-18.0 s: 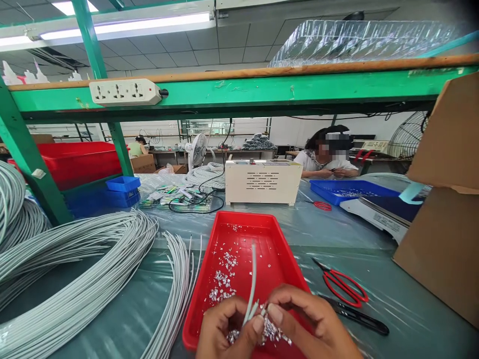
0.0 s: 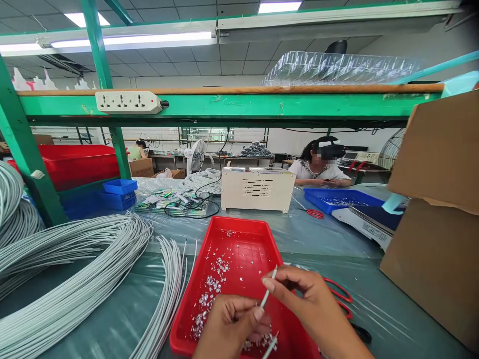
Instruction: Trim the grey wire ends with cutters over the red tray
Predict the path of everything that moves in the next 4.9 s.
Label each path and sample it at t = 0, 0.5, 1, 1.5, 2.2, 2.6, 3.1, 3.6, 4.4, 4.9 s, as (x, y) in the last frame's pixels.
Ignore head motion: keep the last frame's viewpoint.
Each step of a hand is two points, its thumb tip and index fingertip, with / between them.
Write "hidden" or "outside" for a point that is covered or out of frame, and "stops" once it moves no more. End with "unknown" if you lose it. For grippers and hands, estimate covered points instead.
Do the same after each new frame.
short bunch of grey wires: (263, 303) (263, 300) (226, 301) (230, 302) (235, 304) (235, 308) (236, 309) (235, 314) stops
red-handled cutters: (335, 291) (335, 291) (320, 291) (306, 266) (274, 314) (275, 321) (276, 321) (277, 323) hidden hidden
left hand: (263, 301)/(267, 307) (268, 298)/(263, 275) (233, 268)/(238, 267) (239, 271)/(243, 278) (241, 291)/(244, 295) (248, 297)/(250, 309) (249, 300)/(250, 310) (254, 308)/(249, 319) (244, 304)/(250, 323) (246, 312)/(238, 323)
right hand: (262, 280)/(275, 298) (262, 278)/(265, 298) (332, 288)/(322, 285) (286, 258)/(291, 268) (248, 316)/(286, 326) (248, 327)/(289, 331) (250, 322)/(289, 330) (253, 331)/(289, 337) unknown

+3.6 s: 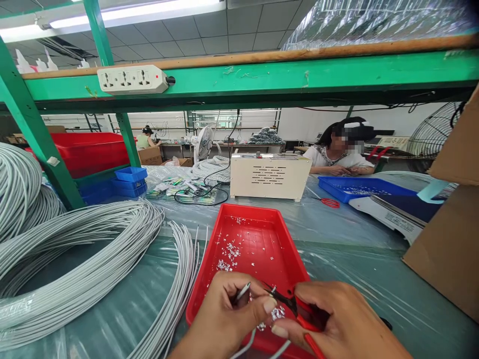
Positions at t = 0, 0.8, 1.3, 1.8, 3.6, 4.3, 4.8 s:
short bunch of grey wires: (256, 303) (251, 301) (254, 303) (255, 298) (263, 312) (263, 313) (261, 308)
red-handled cutters: (302, 315) hidden hidden (300, 309) (306, 306) stops
left hand: (278, 299)/(271, 308) (265, 293)/(271, 312) (267, 300)/(259, 311) (261, 286)/(260, 293) (273, 310)/(262, 319) (274, 309)/(263, 319) (271, 305)/(259, 314)

